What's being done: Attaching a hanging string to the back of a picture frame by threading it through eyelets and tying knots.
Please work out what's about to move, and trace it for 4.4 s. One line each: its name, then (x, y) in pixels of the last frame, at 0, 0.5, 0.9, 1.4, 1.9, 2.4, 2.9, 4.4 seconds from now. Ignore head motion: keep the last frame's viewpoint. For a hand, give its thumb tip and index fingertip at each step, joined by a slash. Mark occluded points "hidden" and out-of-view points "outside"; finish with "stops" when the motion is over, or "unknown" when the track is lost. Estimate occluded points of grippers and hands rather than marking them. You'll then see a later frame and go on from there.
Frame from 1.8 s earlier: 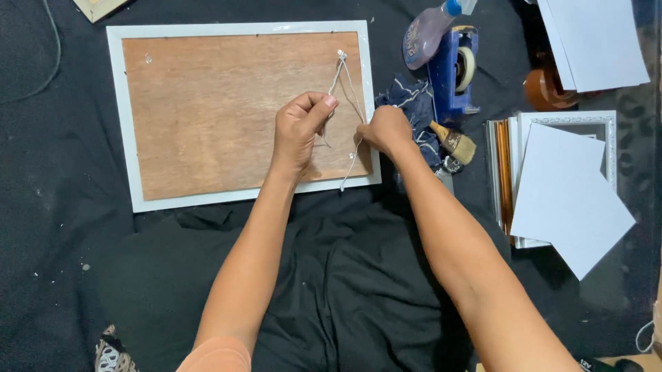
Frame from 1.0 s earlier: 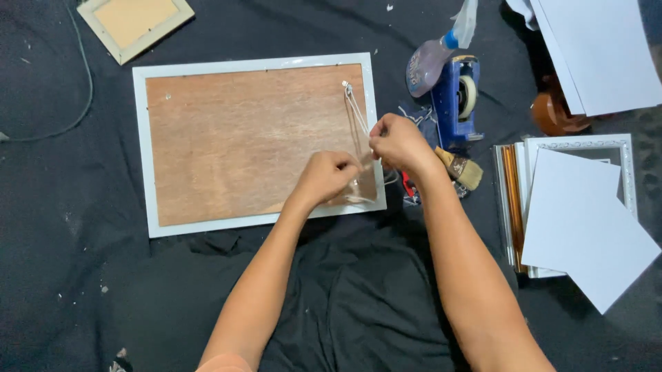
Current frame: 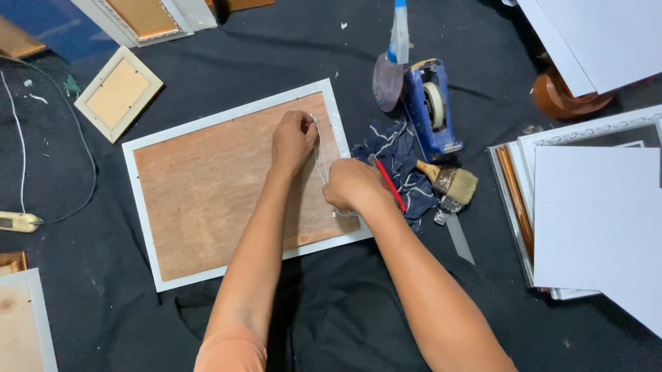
white hanging string: (322, 160) (330, 149) (324, 150) (318, 153) (319, 158) (321, 160) (319, 156) (316, 162)
right hand: (334, 187)/(341, 187) (335, 186)/(330, 161) (327, 188)/(325, 164) (326, 192)/(325, 167) (324, 195)/(326, 168) (321, 194)/(325, 167) (318, 194)/(325, 169) (319, 199)/(327, 172)

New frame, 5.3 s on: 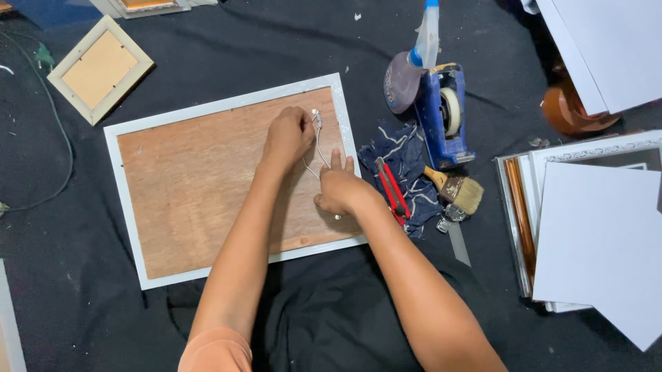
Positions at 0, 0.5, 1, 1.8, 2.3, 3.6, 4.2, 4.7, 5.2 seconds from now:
white hanging string: (319, 151) (330, 145) (330, 144) (325, 142) (318, 142) (325, 157) (316, 142) stops
dark blue cloth with white stripes: (401, 168) (401, 168) (401, 168) (401, 168) (401, 168) (401, 168) (413, 187) stops
left hand: (309, 127)/(306, 128) (328, 126)/(320, 124) (324, 123)/(317, 121) (321, 126)/(317, 121) (302, 111)/(301, 111) (326, 124)/(320, 116) (423, 185)/(433, 175) (421, 175)/(423, 169) (419, 169)/(423, 163)
right hand: (321, 198)/(328, 169) (321, 199)/(329, 170) (320, 199)/(328, 170) (321, 200)/(329, 171) (321, 201)/(329, 171) (319, 201)/(329, 173) (328, 209)/(333, 200) (319, 218)/(323, 199) (320, 213)/(321, 185)

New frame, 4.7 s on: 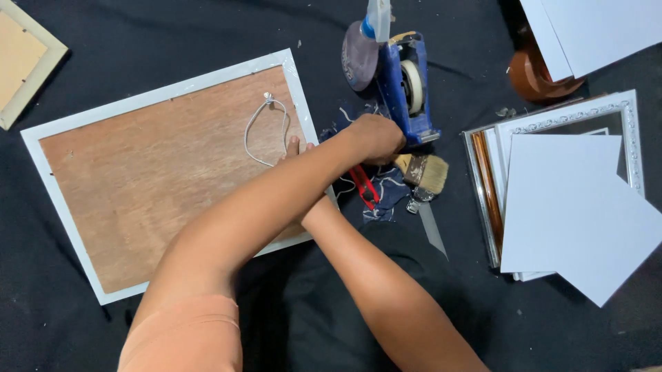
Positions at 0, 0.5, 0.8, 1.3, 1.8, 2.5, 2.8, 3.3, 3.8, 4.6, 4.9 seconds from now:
white hanging string: (270, 128) (267, 131) (279, 143) (281, 136) (281, 134) (286, 133) (297, 128) (295, 129) (288, 130) (294, 130) (292, 126)
dark blue cloth with white stripes: (378, 168) (374, 172) (363, 168) stops
left hand: (387, 159)/(389, 152) (384, 155)/(388, 147) (274, 88)/(277, 81) (268, 122)/(263, 122) (262, 117)/(266, 116) (271, 116)/(270, 107) (276, 107)/(270, 106) (277, 110)/(267, 106) (266, 115)/(258, 116) (267, 117)/(267, 113) (275, 116)/(274, 114)
right hand: (284, 212)/(287, 191) (284, 208)/(283, 177) (277, 203)/(283, 164) (274, 202)/(286, 162) (276, 198)/(287, 163) (276, 200)/(285, 163) (273, 201)/(284, 164) (272, 203)/(287, 163) (273, 201)/(284, 164) (280, 176)/(285, 163) (289, 163)/(295, 135)

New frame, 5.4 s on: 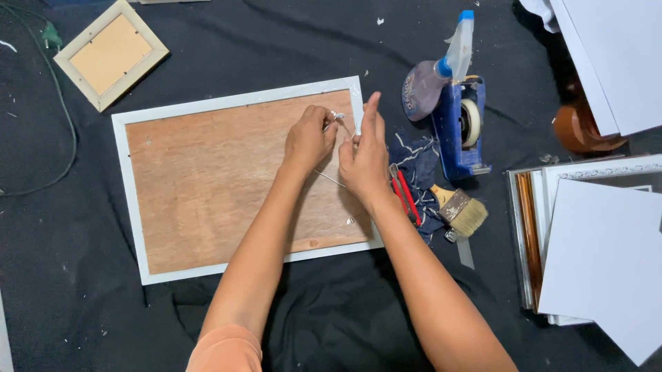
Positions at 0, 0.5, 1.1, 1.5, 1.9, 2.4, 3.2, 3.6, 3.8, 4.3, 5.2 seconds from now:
white hanging string: (345, 132) (342, 139) (326, 162) (326, 165) (334, 148) stops
left hand: (335, 127)/(330, 123) (331, 120)/(327, 119) (340, 117)/(329, 119) (326, 118)/(323, 118) (339, 139)/(333, 137) (336, 123)/(337, 119) (332, 127)/(325, 128) (335, 128)/(332, 123) stops
right hand: (350, 141)/(380, 91) (345, 167)/(347, 129) (331, 168)/(320, 161) (337, 171)/(334, 154) (337, 173)/(336, 154) (341, 166)/(338, 148) (345, 167)/(346, 140) (345, 171)/(346, 139) (346, 171)/(347, 130) (348, 169)/(345, 132) (346, 172)/(345, 135)

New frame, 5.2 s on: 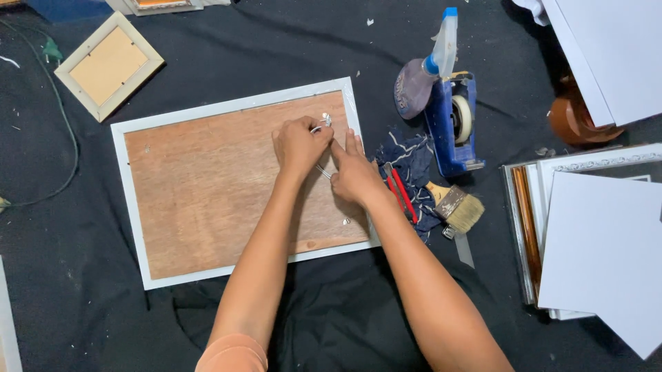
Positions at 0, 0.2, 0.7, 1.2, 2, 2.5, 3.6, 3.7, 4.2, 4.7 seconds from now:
white hanging string: (324, 157) (324, 158) (322, 159) (334, 160) stops
left hand: (328, 131)/(321, 130) (330, 130)/(326, 128) (327, 129)/(327, 125) (331, 128)/(331, 123) (333, 127)/(331, 124) (323, 119)/(324, 109) (339, 116)/(338, 116) (337, 115)/(336, 117) (337, 115)/(335, 112) (338, 110)/(336, 109)
right hand: (336, 176)/(334, 140) (337, 177)/(334, 137) (338, 172)/(332, 130) (341, 127)/(338, 122) (342, 120)/(344, 123) (350, 120)/(349, 123) (341, 117)/(343, 116) (341, 119)/(344, 122) (340, 120)/(343, 118) (336, 116)/(338, 120)

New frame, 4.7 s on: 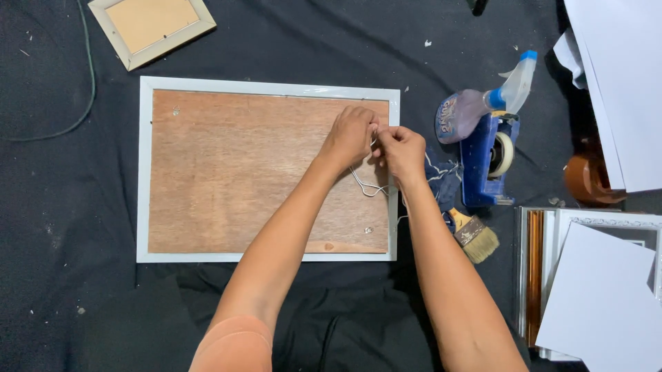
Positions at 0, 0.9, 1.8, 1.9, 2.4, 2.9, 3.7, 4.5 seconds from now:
white hanging string: (368, 172) (367, 170) (373, 169) (374, 171) (367, 175) (357, 154) (367, 145) (349, 149)
left hand: (377, 127)/(374, 125) (376, 129)/(370, 123) (374, 130)/(370, 131) (376, 130)/(370, 132) (382, 135)/(371, 136) (357, 108)/(358, 109) (375, 117)/(376, 116) (313, 174)/(301, 158)

